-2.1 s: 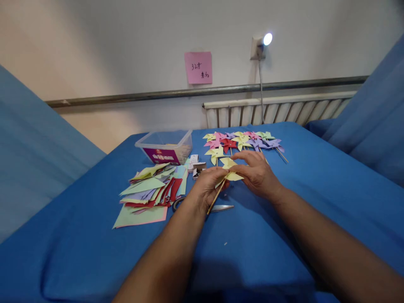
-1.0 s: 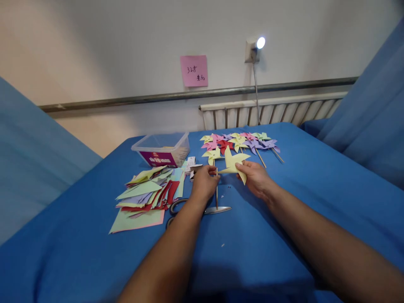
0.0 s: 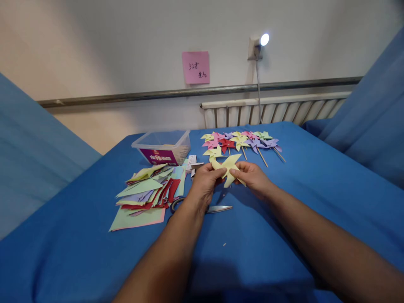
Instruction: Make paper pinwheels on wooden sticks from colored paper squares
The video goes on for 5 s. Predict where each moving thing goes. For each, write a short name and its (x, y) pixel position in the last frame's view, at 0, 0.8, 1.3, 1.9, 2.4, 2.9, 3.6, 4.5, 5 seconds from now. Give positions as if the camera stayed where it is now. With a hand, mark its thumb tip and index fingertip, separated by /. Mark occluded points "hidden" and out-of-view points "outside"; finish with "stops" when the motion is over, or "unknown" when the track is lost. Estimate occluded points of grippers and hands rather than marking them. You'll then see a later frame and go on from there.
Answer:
yellow paper pinwheel: (227, 167) (230, 165) (230, 168) (228, 168) (230, 166) (230, 167) (224, 165) (227, 164) (241, 170)
left hand: (229, 170)/(224, 167) (227, 167)/(223, 166) (224, 161)/(222, 162) (225, 166)/(221, 163) (231, 169)/(226, 169) (231, 168)/(225, 168) (225, 165)/(219, 162) (222, 164)/(223, 160) (238, 175)/(243, 172)
right hand: (229, 171)/(231, 173) (231, 169)/(230, 169) (229, 172)/(229, 173) (228, 172)/(229, 174) (231, 169)/(232, 169) (230, 170)/(231, 172) (231, 171)/(228, 166) (236, 162)/(231, 176) (240, 159)/(234, 166)

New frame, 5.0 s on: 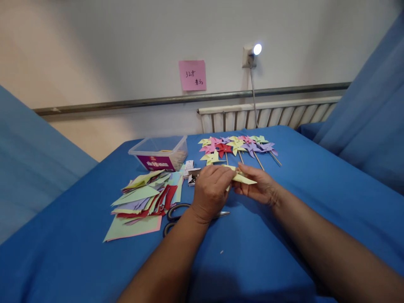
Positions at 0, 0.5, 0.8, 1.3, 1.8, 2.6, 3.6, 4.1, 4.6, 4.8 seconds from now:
yellow paper pinwheel: (237, 176) (238, 173) (231, 175) (231, 174) (231, 177) (228, 178) (226, 176) (226, 177) (230, 177) (229, 183)
left hand: (234, 180)/(239, 177) (232, 188)/(246, 173) (218, 174)/(217, 163) (217, 168)/(221, 168) (227, 172)/(224, 172) (228, 173)/(221, 178) (225, 173)/(219, 175) (225, 173)/(219, 176) (223, 170)/(219, 171) (223, 169)/(221, 168)
right hand: (236, 165)/(231, 172) (235, 169)/(235, 172) (232, 171)/(232, 173) (235, 169)/(233, 170) (232, 172)/(231, 174) (234, 166)/(233, 164) (229, 173)/(226, 176) (227, 177)/(225, 175) (231, 172)/(229, 172) (229, 176)/(226, 176)

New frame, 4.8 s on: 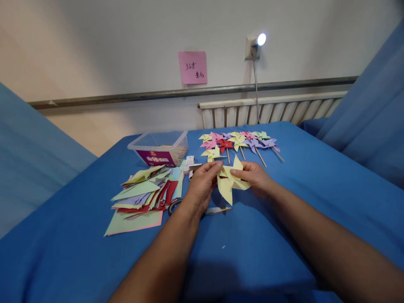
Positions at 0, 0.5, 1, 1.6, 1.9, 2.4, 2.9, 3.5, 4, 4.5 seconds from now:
yellow paper pinwheel: (230, 178) (231, 179) (234, 183) (221, 167) (227, 167) (226, 170) (231, 168) (228, 169) (228, 172) (220, 169)
left hand: (224, 164)/(222, 164) (228, 167)/(224, 166) (234, 176)/(224, 175) (221, 168)/(211, 165) (227, 169)/(219, 168) (226, 168)/(218, 172) (228, 168)/(227, 168) (226, 167)/(223, 170) (231, 172)/(228, 170) (220, 168)/(219, 163)
right hand: (231, 171)/(227, 171) (230, 171)/(228, 172) (230, 176)/(233, 175) (238, 160)/(235, 159) (231, 167)/(232, 162) (228, 172)/(228, 168) (233, 169)/(229, 164) (233, 169)/(229, 165) (228, 171)/(226, 168) (230, 180)/(225, 159)

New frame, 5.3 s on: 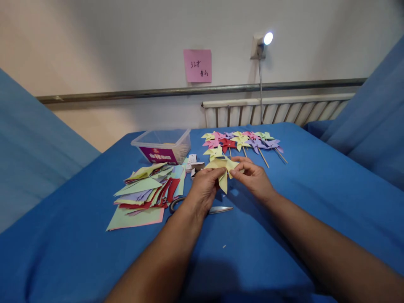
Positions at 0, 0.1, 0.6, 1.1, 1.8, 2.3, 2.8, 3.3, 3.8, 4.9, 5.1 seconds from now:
yellow paper pinwheel: (224, 170) (224, 170) (226, 170) (226, 171) (226, 171) (226, 171) (226, 171) (225, 171) (233, 180) (232, 169) (232, 169)
left hand: (230, 171)/(229, 168) (231, 171)/(229, 168) (232, 171)/(228, 171) (234, 171)/(228, 173) (235, 171)/(228, 175) (234, 170)/(227, 175) (234, 170)/(227, 175) (232, 171)/(228, 174) (234, 180)/(233, 181) (233, 171)/(229, 167) (234, 171)/(231, 166)
right hand: (231, 172)/(235, 176) (230, 172)/(234, 176) (231, 171)/(235, 177) (232, 172)/(237, 179) (232, 172)/(236, 179) (232, 172)/(236, 179) (232, 171)/(236, 179) (231, 170)/(235, 176) (240, 176)/(235, 166) (235, 166)/(240, 161) (233, 168)/(238, 163)

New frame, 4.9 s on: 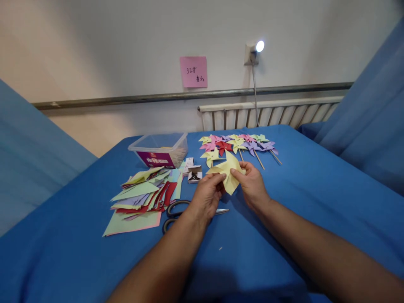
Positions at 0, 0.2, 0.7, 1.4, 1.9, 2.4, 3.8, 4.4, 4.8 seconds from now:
yellow paper pinwheel: (228, 172) (227, 172) (224, 173) (219, 171) (220, 169) (223, 170) (224, 169) (229, 186) (227, 182)
left hand: (228, 174)/(225, 170) (229, 174)/(227, 170) (224, 173)/(223, 167) (223, 171)/(220, 166) (223, 171)/(220, 165) (228, 173)/(223, 171) (228, 172)/(224, 170) (229, 187)/(228, 180) (226, 184)/(222, 173)
right hand: (231, 169)/(235, 164) (229, 171)/(234, 166) (227, 175)/(233, 159) (227, 175)/(227, 179) (227, 175)/(227, 177) (227, 173)/(230, 177) (228, 174)/(229, 177) (229, 177)/(227, 170) (224, 180)/(226, 172)

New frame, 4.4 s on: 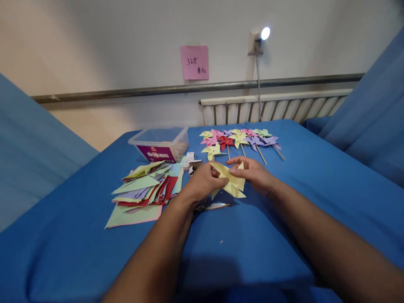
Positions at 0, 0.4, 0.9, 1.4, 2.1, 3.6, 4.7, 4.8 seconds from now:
yellow paper pinwheel: (230, 180) (228, 176) (229, 167) (220, 163) (223, 165) (209, 163) stops
left hand: (230, 182)/(229, 174) (227, 178)/(222, 167) (231, 170)/(228, 168) (221, 165)/(218, 159) (227, 168)/(223, 165) (210, 165)/(208, 163) (209, 168)/(208, 166) (209, 168)/(208, 166)
right hand: (230, 171)/(228, 164) (225, 174)/(226, 166) (231, 165)/(236, 159) (229, 173)/(229, 160) (229, 170)/(232, 174) (229, 183)/(227, 185) (232, 188)/(228, 188) (231, 189)/(226, 188)

